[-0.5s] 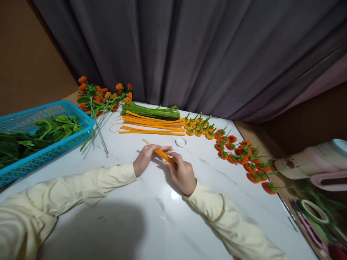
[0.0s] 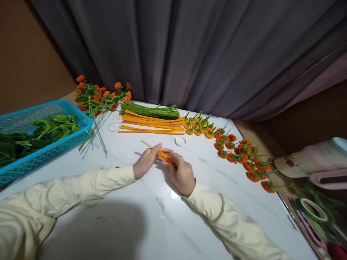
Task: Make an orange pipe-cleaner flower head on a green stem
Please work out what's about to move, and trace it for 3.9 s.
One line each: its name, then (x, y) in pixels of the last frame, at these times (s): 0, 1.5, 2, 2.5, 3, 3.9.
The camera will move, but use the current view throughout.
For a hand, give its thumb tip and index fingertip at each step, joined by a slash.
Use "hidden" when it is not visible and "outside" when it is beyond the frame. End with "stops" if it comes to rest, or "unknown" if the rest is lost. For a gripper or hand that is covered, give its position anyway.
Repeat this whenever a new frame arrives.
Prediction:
orange pipe-cleaner coil: (164, 155) (165, 159) (164, 161) (164, 162) (164, 161) (163, 160)
left hand: (164, 143)/(173, 152) (165, 150)/(168, 165) (165, 150)/(164, 166) (167, 152)/(164, 169) (165, 151)/(163, 165) (164, 149)/(161, 165)
right hand: (167, 162)/(167, 154) (162, 163)/(171, 160) (159, 166)/(170, 174) (159, 168)/(168, 173) (158, 167)/(169, 175) (168, 167)/(168, 174)

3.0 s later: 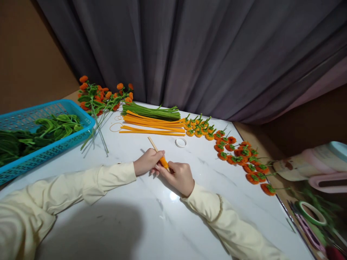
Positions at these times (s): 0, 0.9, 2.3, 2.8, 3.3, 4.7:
orange pipe-cleaner coil: (164, 162) (163, 160) (161, 153) stops
wooden stick: (160, 156) (160, 155) (155, 149) stops
left hand: (166, 152)/(163, 165) (164, 150)/(161, 165) (160, 142)/(161, 161) (160, 143)/(160, 164) stops
right hand: (158, 167)/(169, 175) (167, 168)/(168, 174) (167, 160)/(165, 161) (167, 162)/(163, 160) (167, 162)/(163, 157) (166, 163)/(166, 158)

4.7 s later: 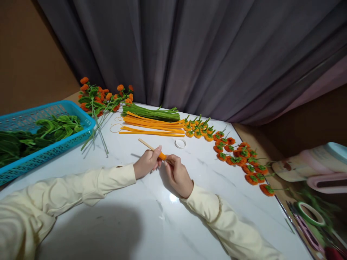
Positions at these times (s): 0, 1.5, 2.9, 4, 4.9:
orange pipe-cleaner coil: (162, 156) (154, 155) (155, 168) stops
wooden stick: (155, 152) (153, 154) (152, 170) (169, 159) (191, 140)
left hand: (160, 146)/(160, 166) (161, 141)/(162, 149) (172, 162)/(159, 167) stops
right hand: (166, 164)/(165, 159) (169, 164)/(169, 156) (172, 157)/(166, 153) (184, 149)/(177, 146) (208, 138)/(202, 139)

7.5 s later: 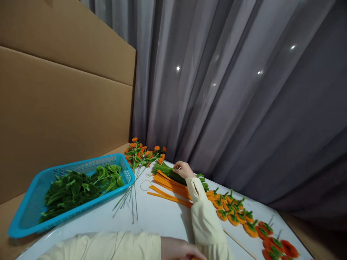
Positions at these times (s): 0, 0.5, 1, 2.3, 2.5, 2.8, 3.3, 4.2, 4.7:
orange pipe-cleaner coil: hidden hidden outside outside outside outside (186, 253) (184, 245) (176, 236)
green pipe cleaner: hidden hidden hidden hidden (268, 209) outside outside outside outside
green pipe cleaner: hidden hidden hidden hidden (249, 178) (224, 238) (235, 257) stops
right hand: (173, 167)/(173, 167) (166, 175)/(167, 173) (165, 176)/(166, 175) unknown

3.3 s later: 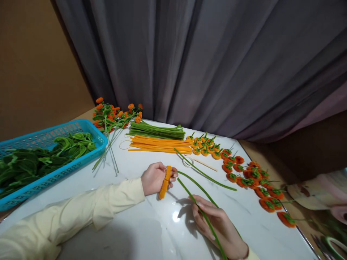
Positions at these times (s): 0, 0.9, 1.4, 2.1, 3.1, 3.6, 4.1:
orange pipe-cleaner coil: (165, 182) (164, 178) (157, 174) (157, 174) (167, 174) (168, 174) (174, 168)
green pipe cleaner: (204, 214) (199, 223) (177, 222) (177, 221) (182, 221) (180, 223) (190, 223)
left hand: (167, 170)/(174, 170) (172, 163)/(173, 170) (158, 152)/(159, 166) (158, 152)/(157, 167) (166, 153)/(170, 163) (170, 160)/(170, 166) (178, 173)/(180, 168)
right hand: (198, 204)/(191, 198) (192, 207)/(191, 216) (171, 212)/(172, 222) (172, 214)/(177, 224) (178, 208)/(181, 219) (174, 208)/(177, 221) (185, 198)/(187, 210)

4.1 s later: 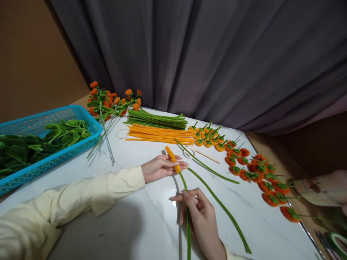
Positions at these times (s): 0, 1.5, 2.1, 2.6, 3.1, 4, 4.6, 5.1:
orange pipe-cleaner coil: (173, 159) (176, 168) (176, 166) (174, 163) (174, 164) (174, 165) (175, 166) (176, 173)
green pipe cleaner: (188, 215) (186, 220) (187, 219) (183, 220) (182, 220) (178, 218) stops
left hand: (177, 164)/(180, 159) (179, 159)/(182, 164) (181, 161)/(182, 167) (181, 161)/(182, 167) (178, 158)/(183, 167) (179, 158)/(182, 168) (180, 159)/(181, 171) (178, 157)/(182, 167)
right hand: (184, 190)/(186, 202) (183, 190)/(182, 201) (181, 190)/(180, 200) (178, 193)/(176, 204) (178, 192)/(176, 204) (178, 191)/(174, 208) stops

